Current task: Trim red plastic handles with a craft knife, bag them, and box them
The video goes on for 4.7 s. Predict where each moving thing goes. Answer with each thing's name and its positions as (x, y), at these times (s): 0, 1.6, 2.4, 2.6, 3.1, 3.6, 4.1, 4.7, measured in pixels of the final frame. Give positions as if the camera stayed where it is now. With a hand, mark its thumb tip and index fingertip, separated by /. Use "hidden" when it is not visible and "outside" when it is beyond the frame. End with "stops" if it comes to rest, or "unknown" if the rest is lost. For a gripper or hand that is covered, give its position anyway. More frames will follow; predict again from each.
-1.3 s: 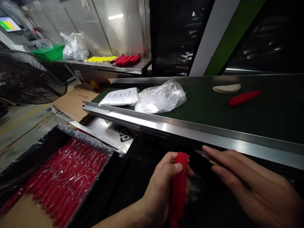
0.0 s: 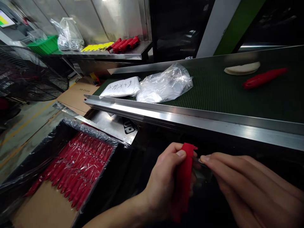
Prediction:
red plastic handle: (183, 182) (184, 158) (191, 180) (191, 180) (195, 186) (193, 193) (194, 194) (196, 193)
craft knife: (200, 161) (211, 185) (211, 149) (210, 154) (222, 149) (212, 159) (214, 160) (215, 161)
left hand: (183, 150)/(192, 157) (182, 130)/(190, 135) (215, 172)/(196, 162) (216, 171)/(197, 161) (223, 185)/(201, 170) (213, 180)/(208, 171) (213, 181)/(209, 172) (214, 180)/(210, 169)
right hand: (220, 177)/(202, 162) (210, 192)/(206, 174) (224, 165)/(214, 147) (226, 171)/(213, 155) (233, 168)/(223, 151) (227, 177)/(217, 163) (228, 177)/(220, 165) (229, 179)/(220, 165)

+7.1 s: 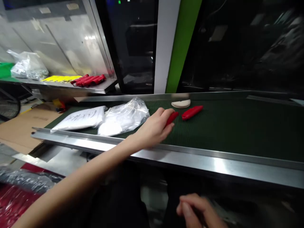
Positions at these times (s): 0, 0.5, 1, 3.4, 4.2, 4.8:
red plastic handle: (171, 118) (169, 124) (168, 128) stops
red plastic handle: (192, 113) (197, 112) (155, 208) outside outside outside
craft knife: hidden hidden (193, 191) outside outside outside
left hand: (172, 128)/(174, 118) (198, 116)/(197, 105) (164, 205)/(160, 176) outside outside outside

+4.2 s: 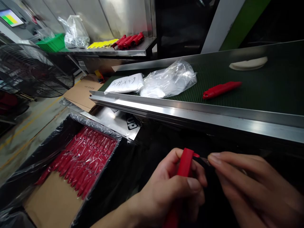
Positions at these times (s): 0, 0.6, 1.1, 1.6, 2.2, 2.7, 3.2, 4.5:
red plastic handle: (180, 187) (184, 191) (191, 192) (191, 204) (183, 211) (176, 212) (169, 157) (145, 142)
craft knife: (207, 161) (209, 167) (216, 167) (224, 164) (230, 168) (208, 179) (189, 188) hidden
left hand: (203, 185)/(195, 172) (204, 192)/(203, 177) (209, 195)/(204, 176) (191, 172)/(218, 178) (188, 177)/(220, 201) (190, 190)/(222, 218) (164, 133)/(179, 132) (142, 126)/(150, 123)
right hand: (224, 179)/(214, 162) (227, 186)/(216, 170) (232, 185)/(225, 171) (237, 178)/(233, 167) (237, 181)/(215, 174) unknown

